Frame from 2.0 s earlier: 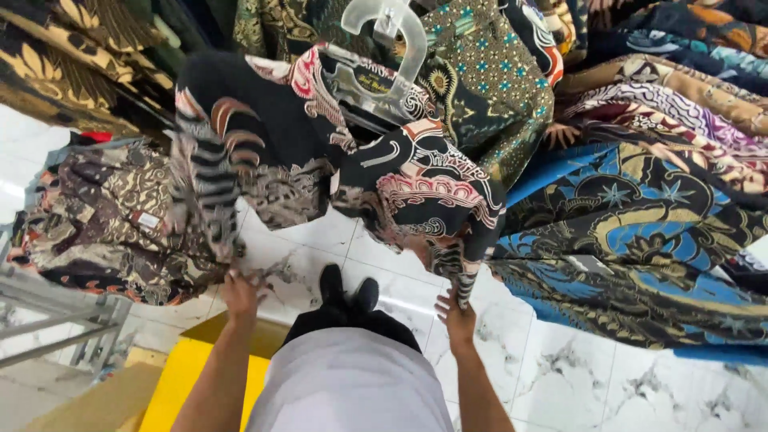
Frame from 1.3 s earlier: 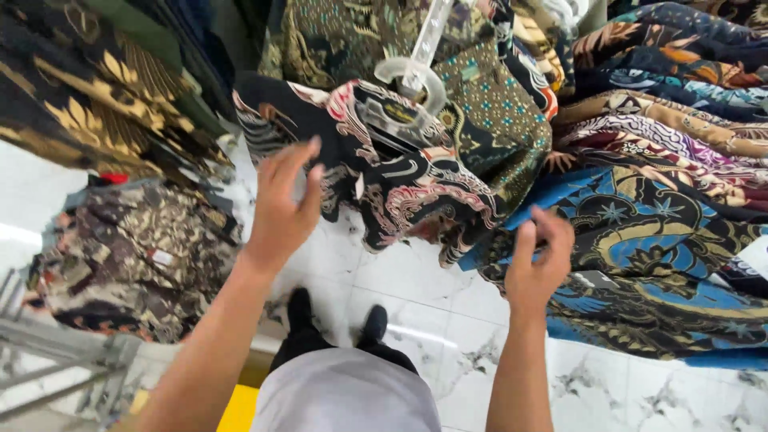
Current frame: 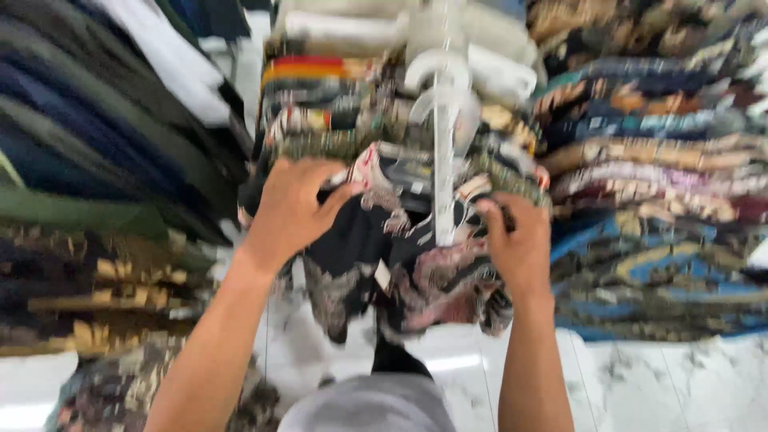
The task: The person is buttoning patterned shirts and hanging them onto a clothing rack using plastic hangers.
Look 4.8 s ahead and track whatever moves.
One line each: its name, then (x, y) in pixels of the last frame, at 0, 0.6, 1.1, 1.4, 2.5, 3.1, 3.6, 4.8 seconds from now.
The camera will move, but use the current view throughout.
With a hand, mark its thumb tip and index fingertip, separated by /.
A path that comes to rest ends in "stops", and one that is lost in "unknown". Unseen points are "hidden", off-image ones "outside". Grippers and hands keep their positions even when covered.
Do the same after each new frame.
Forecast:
black batik shirt with red and white pattern: (390, 234) (401, 195) (401, 191) (398, 207) (399, 220) stops
clear plastic hanger: (442, 90) (442, 90) (442, 90) (442, 90) (407, 65) (409, 59) (616, 124) (388, 287)
left hand: (362, 187)/(345, 176) (365, 152)/(349, 142) (361, 160)/(346, 155) (362, 181)/(345, 179) (386, 124)/(373, 91) (383, 129)/(368, 96) (372, 135)/(359, 100) (279, 332)/(270, 316)
right hand: (478, 205)/(493, 199) (472, 167)/(488, 172) (474, 179)/(488, 175) (476, 196)/(486, 196) (476, 83)/(480, 68) (517, 55)/(513, 48) (697, 152)/(704, 150) (485, 311)/(485, 300)

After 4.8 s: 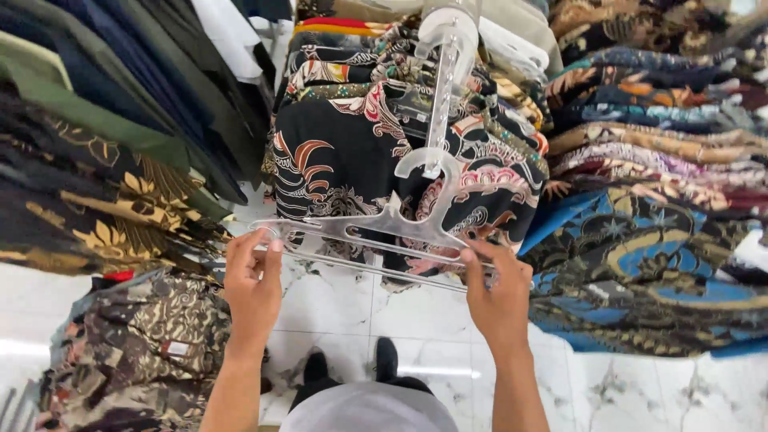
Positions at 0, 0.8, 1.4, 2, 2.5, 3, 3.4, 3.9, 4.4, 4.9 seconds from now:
clear plastic hanger: (382, 234) (394, 206) (321, 171) stops
brown and cream batik shirt: (150, 348) (150, 348) (150, 348) (150, 348) (139, 345) (169, 338) (209, 322) (321, 328) (374, 361) (438, 416)
left hand: (274, 245)/(269, 233) (287, 308)/(274, 289) outside outside (81, 397)/(77, 399) (133, 399)/(133, 391) (158, 361)/(167, 343) (265, 324)/(288, 307) (338, 353)/(358, 345) (451, 383)/(459, 385)
right hand: (465, 252)/(467, 244) (496, 229)/(497, 219) (458, 332)/(452, 327) (260, 312)/(271, 305) (96, 341)/(54, 350) (168, 314)/(158, 319) (231, 330)/(224, 311) (349, 379)/(345, 344) outside/(397, 399) outside

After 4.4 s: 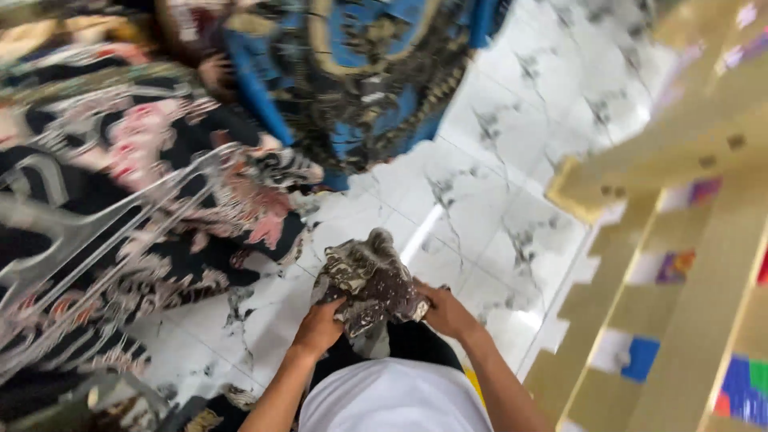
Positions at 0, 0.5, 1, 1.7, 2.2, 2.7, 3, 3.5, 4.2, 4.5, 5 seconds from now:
brown and cream batik shirt: (370, 286) (446, 256) (569, 149) (641, 142) (501, 245) (586, 133) (501, 239) (582, 142) (476, 198) (396, 234) (291, 286)
left hand: (338, 317)/(344, 294) (422, 232)/(429, 226) (522, 136)/(553, 120) (662, 102)/(683, 49) (519, 210)/(493, 201) (523, 165)/(539, 151) (505, 206)/(487, 203) (507, 170)/(524, 154) (451, 164)/(437, 150) (369, 225)/(347, 222) (242, 338)/(230, 319)
right hand: (435, 309)/(405, 286) (503, 272)/(496, 265) (616, 206)/(625, 187) (739, 171)/(748, 192) (574, 252)/(565, 240) (617, 228)/(629, 203) (552, 254)/(547, 250) (609, 222)/(621, 209) (520, 158)/(508, 169) (418, 214)/(425, 225) (308, 255)/(307, 255)

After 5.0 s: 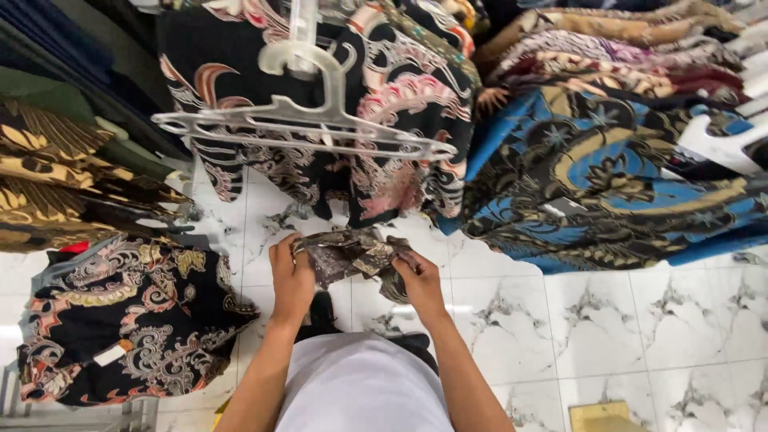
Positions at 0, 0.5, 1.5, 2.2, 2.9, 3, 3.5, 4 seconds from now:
clear plastic hanger: (310, 122) (310, 122) (324, 141) (294, 263) (298, 247) (301, 248) (308, 257) (303, 269)
brown and cream batik shirt: (354, 258) (296, 235) (215, 237) (224, 213) (243, 223) (242, 222) (283, 248) (275, 275)
left hand: (301, 258)/(307, 238) (246, 218)/(246, 210) (185, 209)/(177, 194) (236, 228)/(239, 197) (274, 265)/(286, 238) (274, 260)/(284, 232) (292, 268)/(291, 246) (292, 282)/(287, 251)
right hand: (396, 258)/(392, 256) (351, 237)/(345, 221) (340, 181)/(345, 178) (310, 283)/(312, 288) (303, 272)/(315, 235) (309, 267)/(311, 243) (317, 272)/(332, 272) (305, 284)/(332, 280)

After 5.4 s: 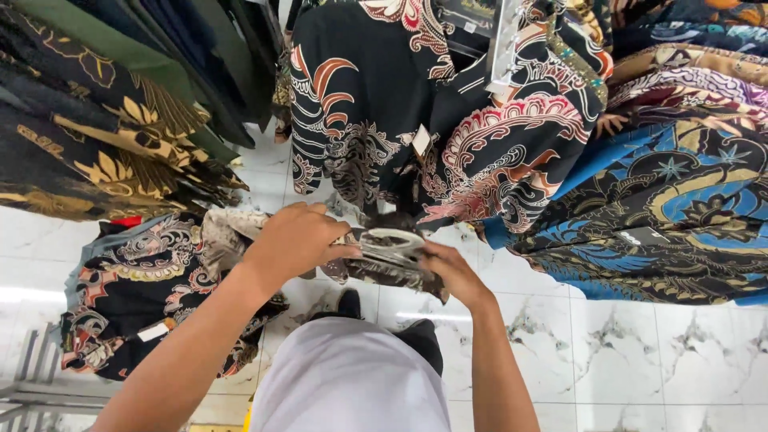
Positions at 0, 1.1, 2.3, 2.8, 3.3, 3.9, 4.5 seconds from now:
clear plastic hanger: (386, 250) (385, 223) (466, 139) (465, 149) (465, 140) stops
brown and cream batik shirt: (360, 254) (369, 250) (419, 181) (416, 192) (411, 189) (409, 177) (410, 195)
left hand: (355, 253)/(342, 236) (375, 235)/(357, 209) (364, 146)/(358, 127) (295, 149)/(295, 135) (267, 159)/(265, 155) (370, 236)/(374, 225) (398, 283)/(403, 278)
right hand: (421, 258)/(409, 236) (396, 256)/(410, 229) (508, 169)/(524, 157) (564, 201)/(569, 206) (556, 230)/(554, 239) (428, 238)/(451, 238) (497, 257)/(496, 254)

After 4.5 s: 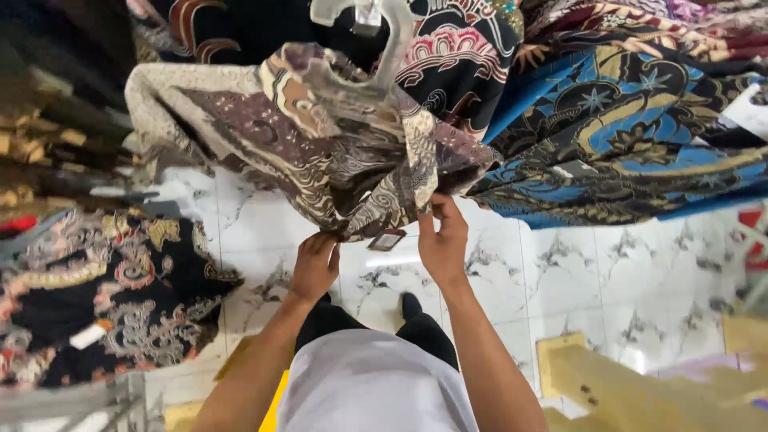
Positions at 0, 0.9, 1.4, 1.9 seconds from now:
brown and cream batik shirt: (336, 150) (423, 252) (423, 260) (422, 250)
left hand: (338, 245)/(343, 239) (490, 375)/(488, 358) (498, 379)/(488, 361) (511, 377)/(504, 361)
right hand: (427, 210)/(426, 208) (487, 344)/(484, 336) (495, 349)/(490, 332) (495, 341)/(486, 321)

